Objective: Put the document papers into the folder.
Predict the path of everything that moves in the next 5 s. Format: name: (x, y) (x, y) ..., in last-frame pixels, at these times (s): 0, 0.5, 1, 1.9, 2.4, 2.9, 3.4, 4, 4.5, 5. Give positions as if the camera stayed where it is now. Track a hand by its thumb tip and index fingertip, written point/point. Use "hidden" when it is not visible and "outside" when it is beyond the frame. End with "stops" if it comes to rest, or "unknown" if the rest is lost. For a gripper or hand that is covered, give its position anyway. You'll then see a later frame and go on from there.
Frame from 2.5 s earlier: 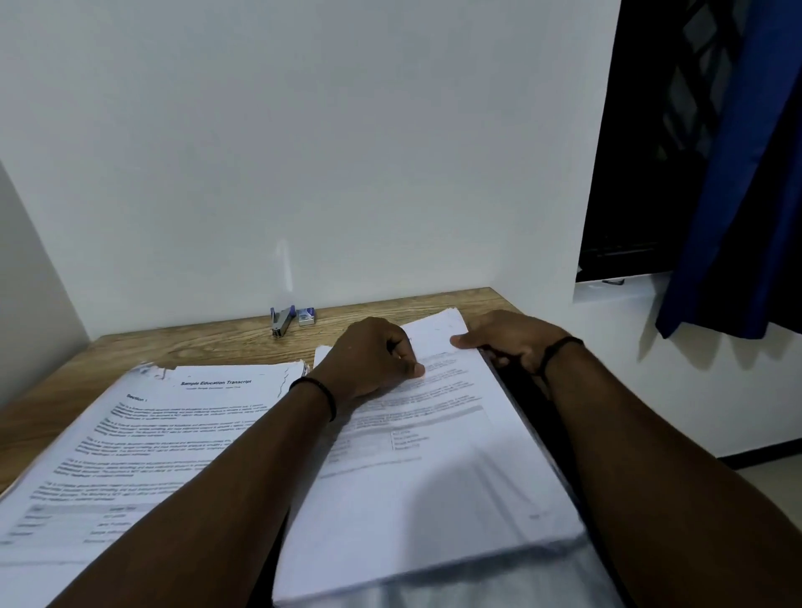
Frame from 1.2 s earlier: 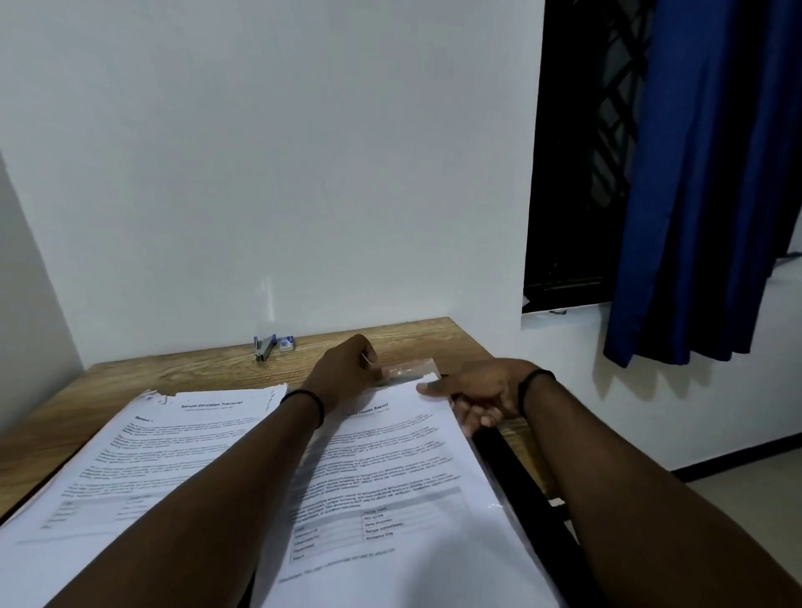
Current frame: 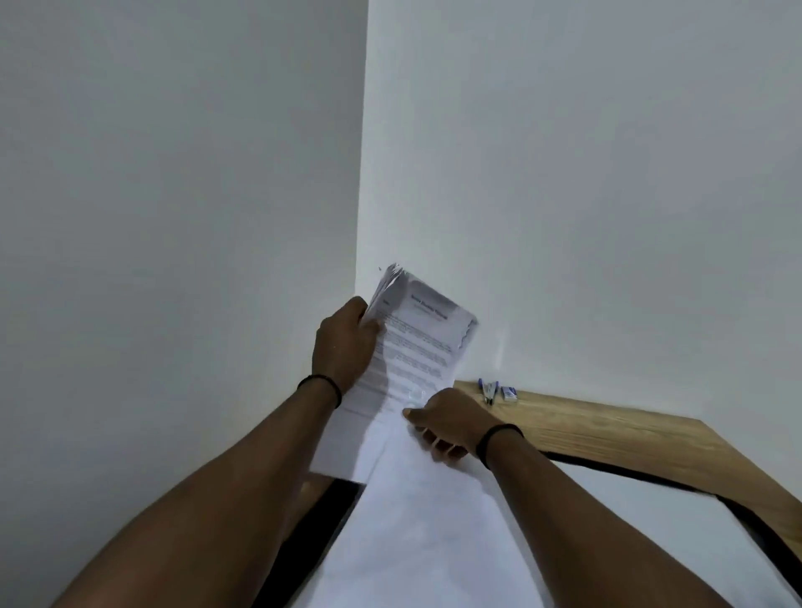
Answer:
stapled printed document: (420, 527) outside outside outside outside outside outside hidden hidden hidden
stapled education transcript: (391, 370) (479, 355) (463, 498) (472, 482) (468, 465) (477, 430) (535, 367) (642, 364) (641, 362) (637, 359)
stapled internship document: hidden hidden (474, 604) (488, 525) (495, 485) stops
left hand: (374, 321)/(360, 333) (429, 266)/(415, 268) (413, 425)/(404, 423) (412, 426)/(407, 434) (420, 385)/(420, 391) (436, 374)/(410, 378) (491, 342)/(490, 339) (595, 377)/(594, 374) (639, 489)/(633, 481) (638, 478)/(651, 484)
right hand: (405, 408)/(423, 432) (534, 295)/(566, 292) (522, 465)/(541, 466) (547, 432)/(547, 430) (523, 435)/(537, 439) (545, 393)/(550, 390) (587, 375)/(588, 363) (692, 445)/(686, 432) (665, 433)/(665, 421) (660, 422)/(660, 408)

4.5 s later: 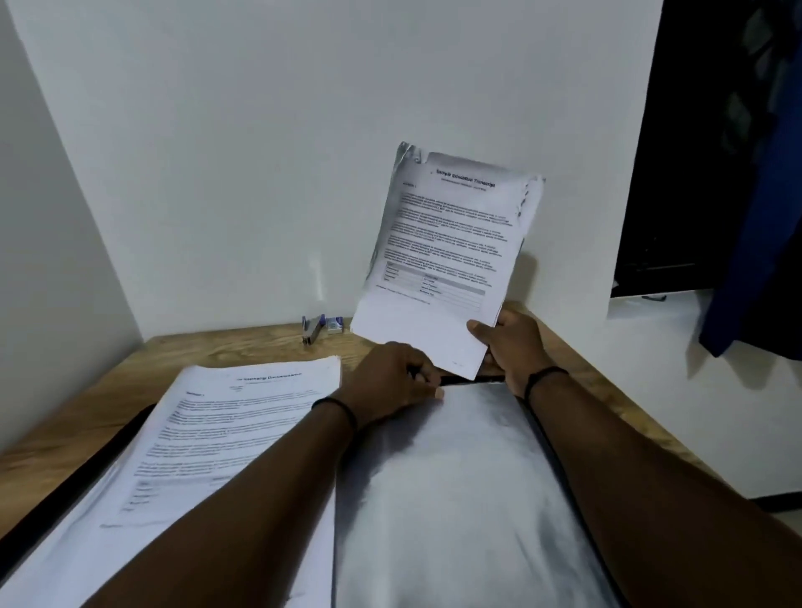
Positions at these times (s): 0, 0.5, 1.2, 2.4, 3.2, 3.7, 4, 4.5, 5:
stapled education transcript: (445, 257) (437, 255) (446, 243) (457, 235) (439, 312) (432, 353) (427, 363) (435, 376) (434, 365)
left hand: (439, 396)/(434, 390) (437, 385)/(443, 390) (452, 381)/(443, 379) (449, 360)/(450, 360) (393, 362)/(349, 390) (442, 391)/(418, 393) (449, 390)/(435, 387) (452, 390)/(442, 385) (454, 385)/(443, 380)
right hand: (468, 327)/(470, 314) (460, 318)/(460, 303) (464, 310)/(467, 296) (472, 304)/(473, 294) (480, 351)/(474, 341) (471, 377)/(467, 369) (476, 337)/(485, 355) (469, 349)/(481, 360) (474, 351)/(479, 357)

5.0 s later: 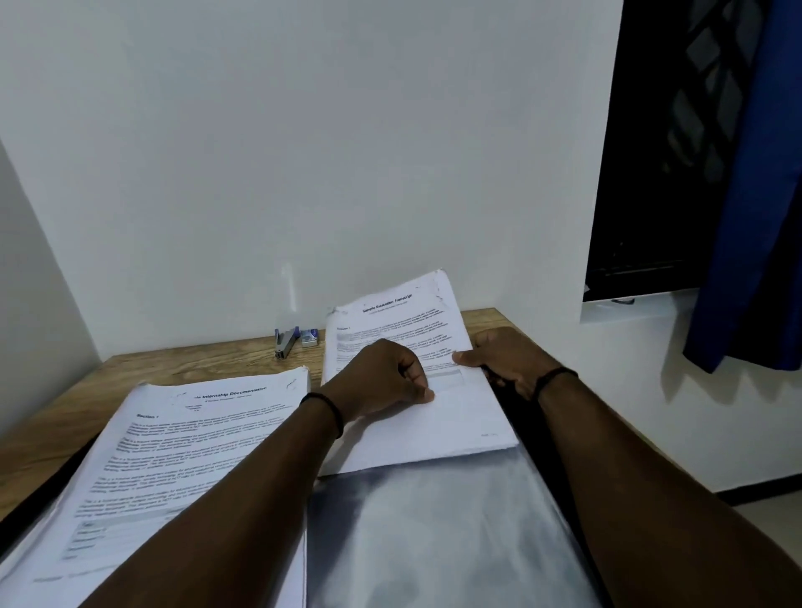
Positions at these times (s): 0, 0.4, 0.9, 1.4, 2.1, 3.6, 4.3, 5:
stapled education transcript: (411, 376) (406, 396) (420, 442) (421, 478) (424, 522) outside (149, 579) (132, 500)
stapled internship document: (160, 476) (160, 476) (160, 476) (160, 476) (160, 476) outside outside outside
left hand: (431, 396)/(420, 392) (429, 395)/(416, 393) (431, 396)/(415, 393) (431, 398)/(421, 393) (407, 382)/(413, 387) outside outside outside
right hand: (450, 360)/(456, 366) (452, 375)/(453, 380) (454, 378)/(469, 385) (450, 376)/(459, 386) (461, 328)/(458, 361) outside/(49, 501) (143, 456)/(193, 409) (179, 246)/(192, 226)

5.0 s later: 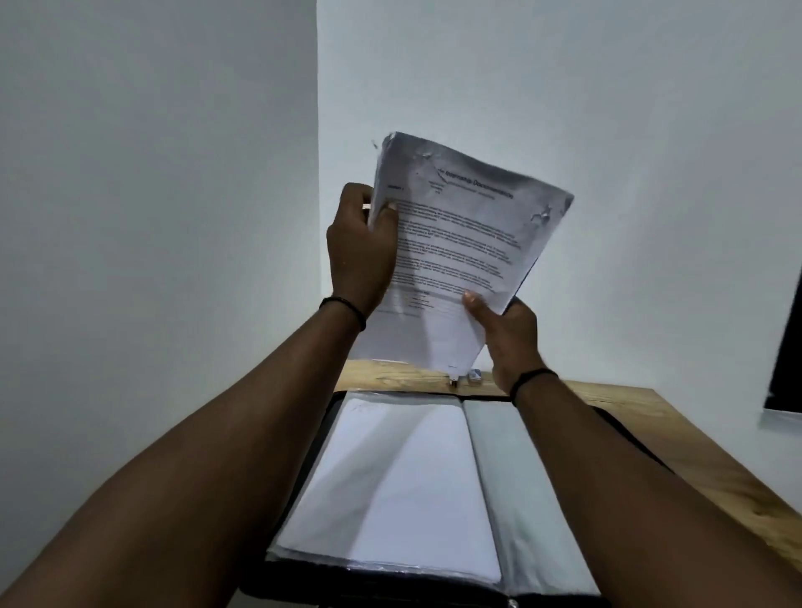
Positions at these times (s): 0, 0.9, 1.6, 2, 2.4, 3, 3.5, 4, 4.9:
stapled internship document: (445, 257) (556, 349) (582, 331) (589, 315) (585, 316) (549, 335) (556, 356) (544, 388) (542, 401)
left hand: (390, 201)/(381, 206) (509, 337)/(507, 347) (530, 414)/(528, 415) (528, 407)/(525, 412) (533, 402)/(534, 404) (536, 397)/(543, 398) (514, 391)/(488, 406) (530, 407)/(513, 408) (558, 404)/(551, 407)
right hand: (464, 298)/(471, 287) (588, 395)/(584, 381) (587, 379)/(591, 371) (586, 361)/(590, 361) (579, 358)/(581, 358) (568, 374)/(568, 364) (577, 391)/(576, 383) (577, 413)/(568, 403) (578, 395)/(578, 396)

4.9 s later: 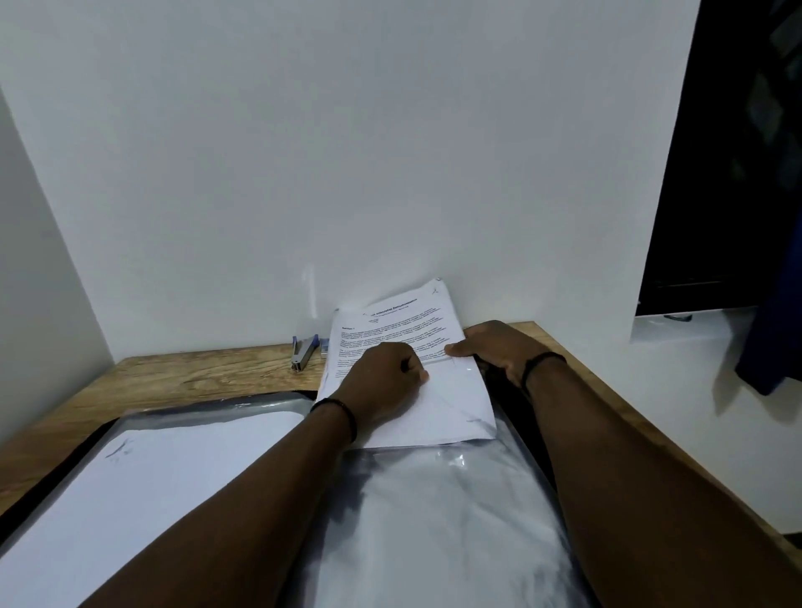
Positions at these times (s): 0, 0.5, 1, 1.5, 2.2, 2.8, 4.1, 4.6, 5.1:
stapled internship document: (403, 370) (398, 397) (408, 424) (410, 444) (415, 465) (415, 491) (432, 607) outside outside
left hand: (420, 372)/(409, 381) (432, 363)/(428, 372) (436, 364)/(427, 373) (416, 374)/(396, 380) (420, 373)/(405, 380) (410, 365)/(400, 374) (338, 349)/(321, 375) outside (199, 474)/(206, 459)
right hand: (446, 353)/(448, 352) (442, 367)/(451, 371) (455, 363)/(478, 369) (454, 363)/(473, 368) (443, 355)/(457, 364) (448, 327)/(447, 351) (455, 453)/(437, 453) (8, 400)/(35, 458) (197, 488)/(226, 439)

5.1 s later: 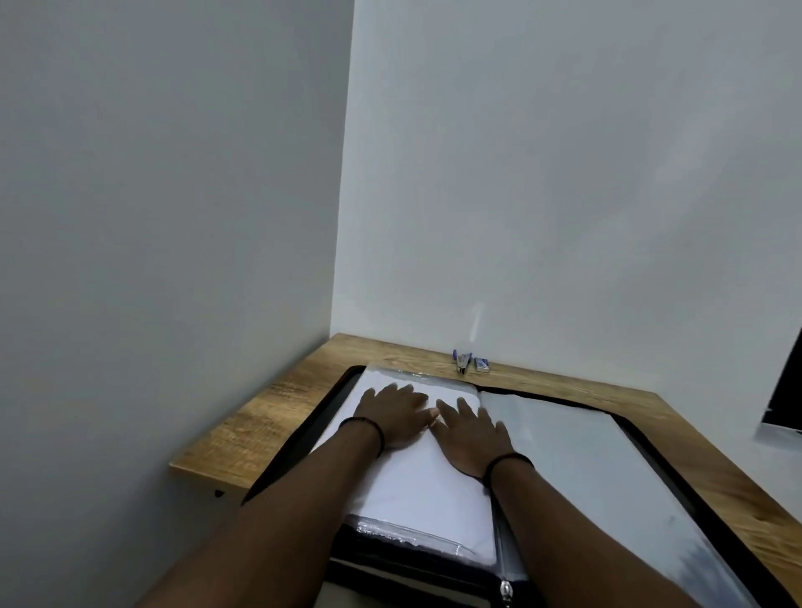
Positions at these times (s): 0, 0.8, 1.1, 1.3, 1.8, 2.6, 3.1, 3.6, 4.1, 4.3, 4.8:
black zippered document folder: (495, 470) (495, 470) (484, 441) (489, 439) (584, 434) (590, 473) (595, 441) (613, 428) (628, 440) (626, 442) (604, 436)
stapled internship document: (416, 461) (403, 424) (403, 424) (416, 395) hidden hidden hidden hidden hidden hidden hidden
left hand: (434, 410)/(424, 406) (350, 385)/(319, 382) (341, 379)/(322, 391) (358, 330)/(349, 346) (590, 312)/(586, 305) (581, 434)/(534, 418) (566, 412)/(541, 392) (521, 399)/(501, 429) (527, 480)/(526, 493) (526, 471)/(520, 483) (501, 448)/(490, 449)
right hand: (432, 418)/(438, 398) (395, 416)/(402, 403) (367, 415)/(388, 397) (381, 350)/(399, 399) (603, 299)/(601, 317) (601, 454)/(610, 450) (591, 418)/(597, 405) (582, 397)/(609, 434) (535, 479)/(554, 485) (545, 476)/(549, 475) (652, 496)/(678, 528)

